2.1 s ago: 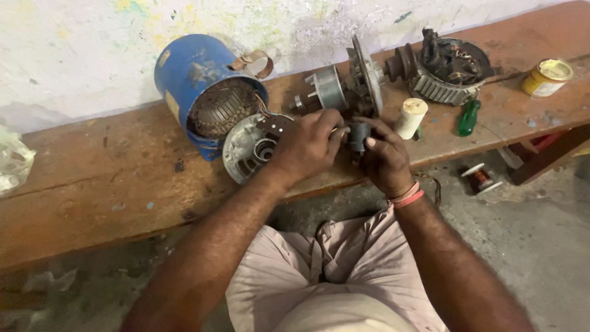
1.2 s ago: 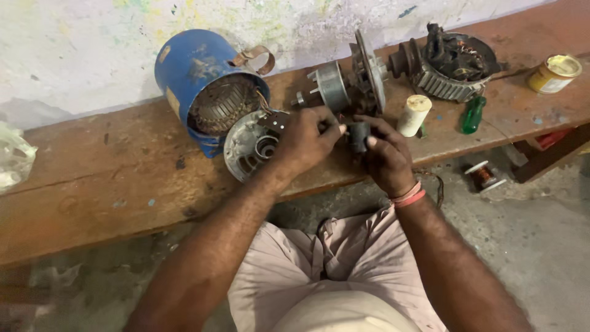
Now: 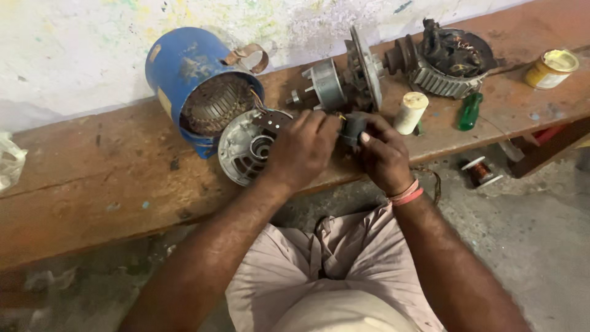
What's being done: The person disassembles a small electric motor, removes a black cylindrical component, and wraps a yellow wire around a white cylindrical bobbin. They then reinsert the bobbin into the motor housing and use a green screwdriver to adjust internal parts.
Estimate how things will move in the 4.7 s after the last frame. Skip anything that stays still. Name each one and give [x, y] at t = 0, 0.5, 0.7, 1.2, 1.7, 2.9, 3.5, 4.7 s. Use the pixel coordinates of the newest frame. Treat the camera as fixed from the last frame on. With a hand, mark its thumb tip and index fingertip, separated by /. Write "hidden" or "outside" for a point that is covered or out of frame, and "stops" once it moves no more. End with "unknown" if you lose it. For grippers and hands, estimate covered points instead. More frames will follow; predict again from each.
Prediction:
yellow wire: [341, 117] [338, 129] [339, 126] [338, 129] [334, 128] [324, 133] hidden [330, 135]
left hand: [335, 131]/[333, 127] [343, 140]/[337, 117] [339, 133]/[337, 115] [341, 136]/[339, 119] [337, 134]/[334, 121] [338, 138]/[335, 124] [329, 136]/[327, 130] [333, 144]/[330, 132]
right hand: [366, 136]/[353, 114] [360, 140]/[358, 106] [358, 141]/[359, 105] [357, 142]/[362, 109] [360, 138]/[359, 108] [374, 122]/[346, 120] [343, 155]/[340, 132] [346, 154]/[355, 117]

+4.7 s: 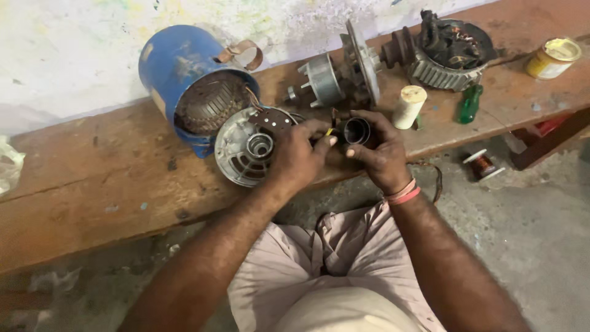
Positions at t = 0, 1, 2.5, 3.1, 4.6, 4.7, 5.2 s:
black cylindrical cap: [356, 131] [354, 127] [347, 129] [331, 135] [338, 140] [337, 144] hidden
yellow wire: [329, 132] hidden [330, 133] hidden hidden hidden [343, 135]
left hand: [332, 141]/[329, 128] [338, 137]/[337, 131] [328, 148]/[341, 109] [323, 148]/[329, 120] [331, 152]/[348, 118] [331, 155]/[353, 122] [338, 157]/[332, 122]
right hand: [346, 151]/[355, 113] [350, 152]/[358, 115] [343, 150]/[349, 113] [344, 150]/[343, 127] [343, 151]/[343, 142] [346, 149]/[342, 145] [352, 141]/[346, 137]

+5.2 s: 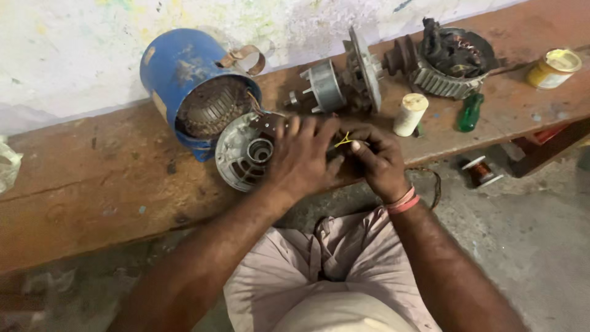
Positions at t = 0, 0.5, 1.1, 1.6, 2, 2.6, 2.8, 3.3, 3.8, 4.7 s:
white cylindrical bobbin (capacitor): [410, 114] [410, 114] [410, 114] [410, 114] [412, 111] [353, 131] [353, 131] [362, 132] stops
yellow wire: [344, 140] [352, 139] [346, 139] [338, 125] [331, 122] [318, 133] [314, 137] hidden hidden hidden
left hand: [338, 162]/[333, 127] [343, 154]/[331, 122] [337, 127]/[336, 133] [327, 111]/[325, 106] [329, 120]/[328, 111] [322, 124]/[324, 113] [323, 123]/[328, 116] [327, 126]/[330, 118] [331, 130]/[332, 122] [326, 137]/[326, 135]
right hand: [352, 146]/[347, 142] [367, 137]/[359, 125] [364, 143]/[367, 133] [377, 141]/[391, 120] [398, 121]/[425, 98] [346, 143]/[355, 109] [345, 143]/[360, 115] [351, 145]/[361, 120] [351, 144]/[359, 120] [352, 150]/[355, 124]

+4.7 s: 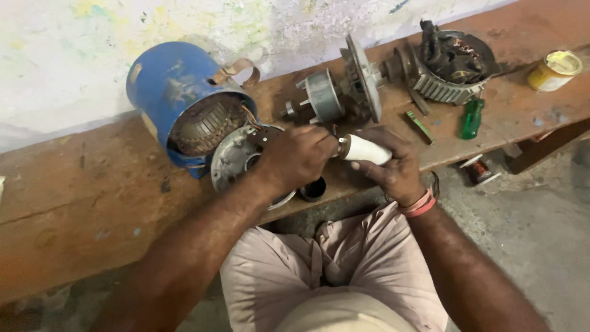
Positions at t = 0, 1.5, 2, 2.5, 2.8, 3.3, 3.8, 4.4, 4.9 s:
left hand: [327, 152]/[326, 150] [340, 144]/[335, 144] [326, 135]/[321, 136] [334, 135]/[334, 124] [337, 142]/[338, 132] [333, 144]/[331, 137] [333, 144]/[334, 138] [333, 144]/[335, 139] [340, 144]/[347, 118]

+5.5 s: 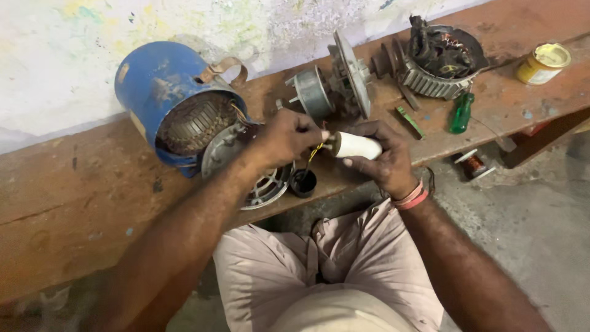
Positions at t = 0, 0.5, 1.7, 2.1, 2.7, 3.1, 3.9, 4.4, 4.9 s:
left hand: [326, 135]/[319, 142] [322, 142]/[317, 143] [322, 129]/[313, 139] [327, 152]/[319, 150] [328, 151]/[320, 148] [328, 151]/[322, 153] [325, 149]/[320, 150] [324, 145]/[321, 146] [325, 143]/[320, 145]

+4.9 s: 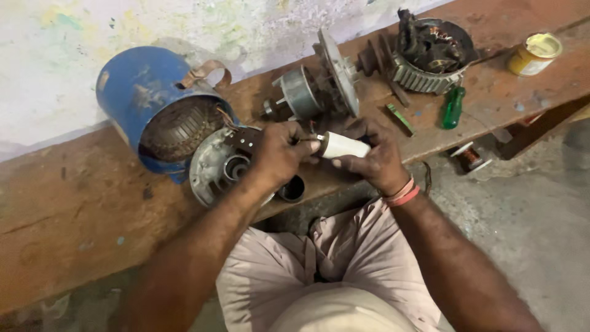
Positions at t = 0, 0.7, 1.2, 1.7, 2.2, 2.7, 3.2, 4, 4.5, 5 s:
white cylindrical bobbin (capacitor): [345, 147] [345, 154] [328, 156] [319, 149] [348, 148] [335, 157] [326, 154] [329, 157] stops
green-handled screwdriver: [453, 108] [453, 108] [453, 108] [453, 108] [453, 108] [453, 108] [434, 133] [401, 176] [402, 161] [403, 167]
yellow wire: hidden [309, 145] [304, 140] [298, 124] [330, 114] [326, 121] stops
left hand: [316, 143]/[312, 145] [319, 154]/[310, 148] [325, 140]/[315, 133] [310, 124]/[302, 126] [342, 181]/[318, 150] [350, 161]/[324, 130] [342, 159]/[324, 130] [349, 161]/[326, 135] stops
right hand: [336, 162]/[350, 144] [333, 169]/[343, 142] [323, 169]/[326, 134] [310, 161]/[309, 123] [344, 155]/[348, 121] [424, 133]/[429, 118] [485, 91]/[498, 81] [408, 190]/[400, 166] [403, 170]/[396, 152] [403, 175]/[394, 161]

